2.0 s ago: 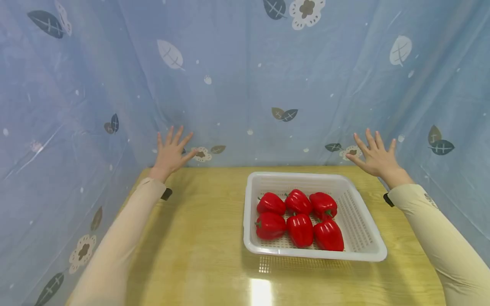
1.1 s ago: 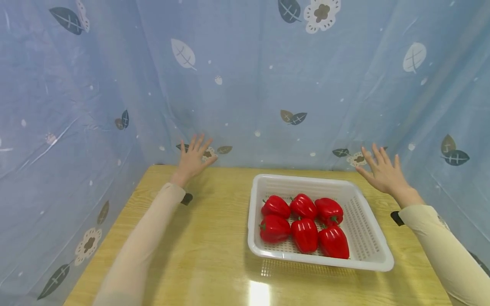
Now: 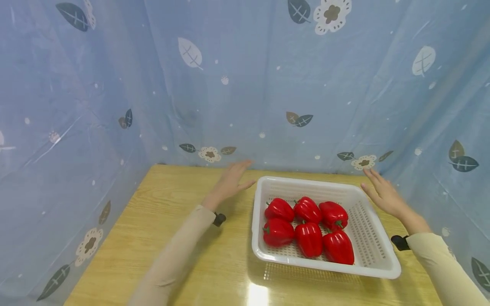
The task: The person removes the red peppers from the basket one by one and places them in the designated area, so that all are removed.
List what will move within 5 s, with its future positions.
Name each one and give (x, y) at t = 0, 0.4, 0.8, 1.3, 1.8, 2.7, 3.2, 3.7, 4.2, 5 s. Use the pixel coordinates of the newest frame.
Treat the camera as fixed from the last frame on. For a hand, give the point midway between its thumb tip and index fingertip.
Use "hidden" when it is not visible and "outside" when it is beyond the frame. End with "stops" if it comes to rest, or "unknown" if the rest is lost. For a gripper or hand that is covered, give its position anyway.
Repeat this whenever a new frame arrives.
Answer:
red bell pepper: (279, 210) (279, 210) (279, 210) (279, 210) (279, 210) (282, 209) (282, 206) (282, 202) (282, 198) (277, 191)
left hand: (255, 171) (268, 178) (280, 187) (287, 194) (287, 200) (286, 209) (285, 206) (285, 200) (284, 196) (278, 189)
right hand: (368, 177) (359, 182) (352, 186) (347, 193) stops

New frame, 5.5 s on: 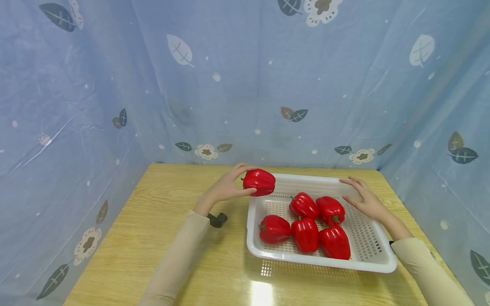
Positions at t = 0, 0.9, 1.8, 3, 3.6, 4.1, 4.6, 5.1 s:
red bell pepper: (259, 183) (234, 185) (229, 191) stops
left hand: (259, 180) (233, 182) (228, 189) (232, 188) (247, 183) (268, 193) (279, 206) (285, 215)

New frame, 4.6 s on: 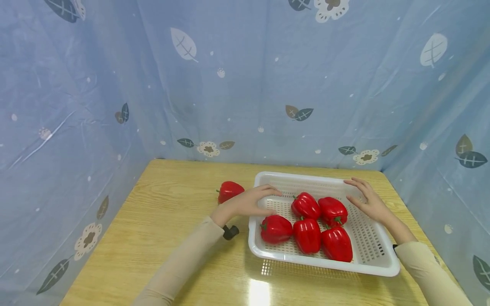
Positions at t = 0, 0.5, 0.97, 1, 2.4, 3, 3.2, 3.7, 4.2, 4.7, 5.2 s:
red bell pepper: (276, 229) (276, 229) (276, 229) (276, 229) (279, 224) (277, 213) (273, 208) (262, 198) (245, 200) (228, 200) (205, 196)
left hand: (282, 206) (287, 215) (288, 228) (288, 228) (284, 225) (282, 215) (278, 209) (265, 198) (247, 198) (229, 198) (207, 193)

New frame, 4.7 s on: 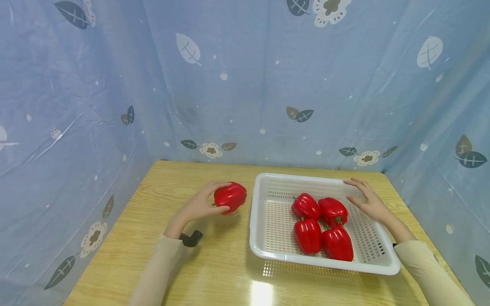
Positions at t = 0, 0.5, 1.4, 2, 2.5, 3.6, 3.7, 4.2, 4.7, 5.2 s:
red bell pepper: (230, 197) (208, 194) (201, 194) (205, 193) stops
left hand: (231, 197) (209, 193) (203, 190) (207, 188) (211, 184) (249, 173) (253, 172) (274, 171) (293, 180) (308, 190)

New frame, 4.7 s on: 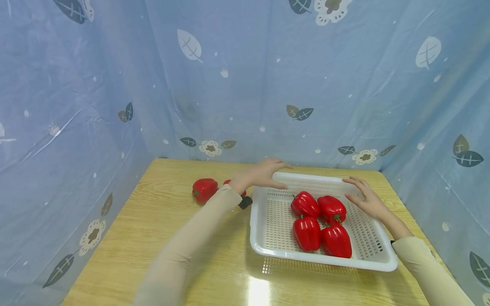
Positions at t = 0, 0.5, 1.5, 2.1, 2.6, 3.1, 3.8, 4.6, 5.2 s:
red bell pepper: (305, 204) (305, 204) (305, 204) (307, 204) (305, 198) (301, 190) (284, 179) (259, 171) (236, 169)
left hand: (293, 178) (308, 188) (312, 202) (311, 205) (308, 197) (303, 188) (285, 177) (258, 169) (234, 167)

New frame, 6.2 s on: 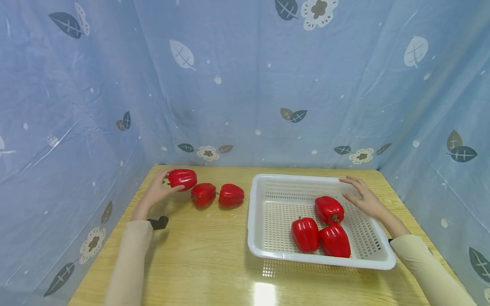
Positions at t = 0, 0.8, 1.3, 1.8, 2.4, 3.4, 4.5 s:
red bell pepper: (182, 179) (175, 194) stops
left hand: (180, 177) (171, 191) (172, 190) (176, 185) (196, 178) (248, 183) (283, 193)

